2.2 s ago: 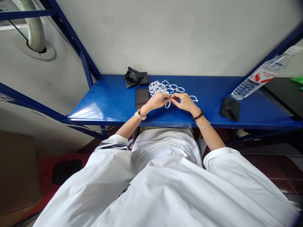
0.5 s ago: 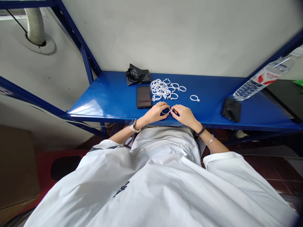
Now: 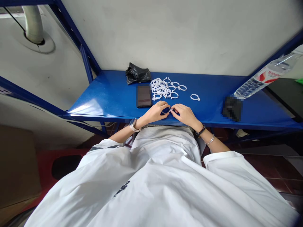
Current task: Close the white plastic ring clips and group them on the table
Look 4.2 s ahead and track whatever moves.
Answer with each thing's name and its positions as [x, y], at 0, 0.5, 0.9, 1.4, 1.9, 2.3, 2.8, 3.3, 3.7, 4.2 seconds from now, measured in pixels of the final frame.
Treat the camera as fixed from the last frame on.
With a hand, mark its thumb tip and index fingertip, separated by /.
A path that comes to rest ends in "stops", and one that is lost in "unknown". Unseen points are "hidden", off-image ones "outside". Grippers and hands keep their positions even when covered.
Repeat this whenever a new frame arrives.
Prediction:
white plastic ring clip: [166, 110] [166, 108] [167, 105] [167, 104] [167, 105] [167, 104] [167, 104] [166, 105] stops
left hand: [169, 112]/[171, 108] [168, 110]/[169, 106] [166, 109]/[168, 103] [166, 108]/[167, 101] [167, 109]/[167, 101] [166, 108]/[167, 102] [167, 104]/[165, 104] [167, 102]/[164, 106] [166, 102]/[164, 106] [165, 103]/[165, 104]
right hand: [171, 111]/[171, 111] [172, 108]/[172, 108] [173, 105]/[172, 105] [173, 104]/[171, 104] [172, 104]/[171, 105] [173, 104]/[173, 107] [171, 106]/[171, 107] [171, 105]/[171, 108] [169, 109]/[168, 107] [170, 108]/[168, 109]

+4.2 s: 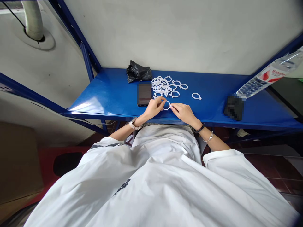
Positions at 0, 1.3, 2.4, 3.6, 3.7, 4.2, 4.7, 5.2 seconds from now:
left hand: [167, 101]/[166, 102] [170, 108]/[169, 100] [169, 108]/[169, 99] [172, 113]/[164, 105] [172, 113]/[164, 105] [171, 111]/[163, 110] [172, 112]/[165, 106] [172, 112]/[166, 106]

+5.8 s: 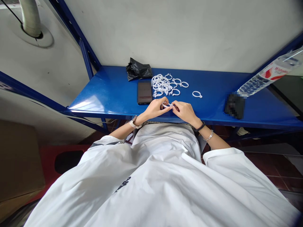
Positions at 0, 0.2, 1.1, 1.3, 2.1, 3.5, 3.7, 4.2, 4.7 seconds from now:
left hand: [173, 107]/[167, 106] [171, 103]/[166, 106] [173, 109]/[170, 103] [172, 108]/[170, 103] [172, 107]/[170, 103] [173, 113]/[172, 106] [174, 113]/[172, 106] [173, 113]/[172, 104] [173, 112]/[173, 104]

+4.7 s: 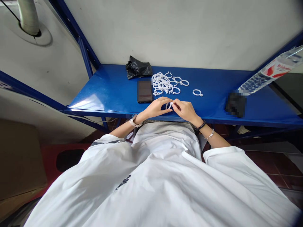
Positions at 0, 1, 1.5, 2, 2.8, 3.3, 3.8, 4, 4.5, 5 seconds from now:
left hand: [173, 110]/[173, 103] [174, 108]/[172, 97] [171, 103]/[172, 97] [170, 99]/[170, 101] [170, 101]/[171, 102] [172, 105]/[168, 107] [174, 114]/[169, 112] [175, 115]/[169, 113] [174, 110]/[168, 110] [174, 110]/[168, 110]
right hand: [172, 104]/[172, 106] [172, 108]/[175, 112] [170, 106]/[175, 111] [171, 107]/[175, 111] [172, 104]/[173, 108] [173, 104]/[176, 109] [173, 108]/[175, 113] [173, 109]/[175, 112] [188, 108]/[189, 110] [217, 92]/[209, 96]

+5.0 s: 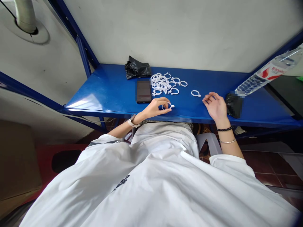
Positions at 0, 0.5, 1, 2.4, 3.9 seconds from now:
white plastic ring clip: [167, 106] [166, 106] [166, 106] hidden [192, 90]
white plastic ring clip: [175, 91] [175, 91] [175, 91] [175, 91] [171, 109]
left hand: [172, 110]/[166, 111] [172, 109]/[168, 106] [170, 109]/[169, 103] [168, 107]/[173, 97] [172, 114]/[174, 105]
right hand: [214, 93]/[207, 97] [217, 96]/[221, 101] [195, 104]/[195, 108] [182, 92]/[182, 91] [172, 106]/[169, 106]

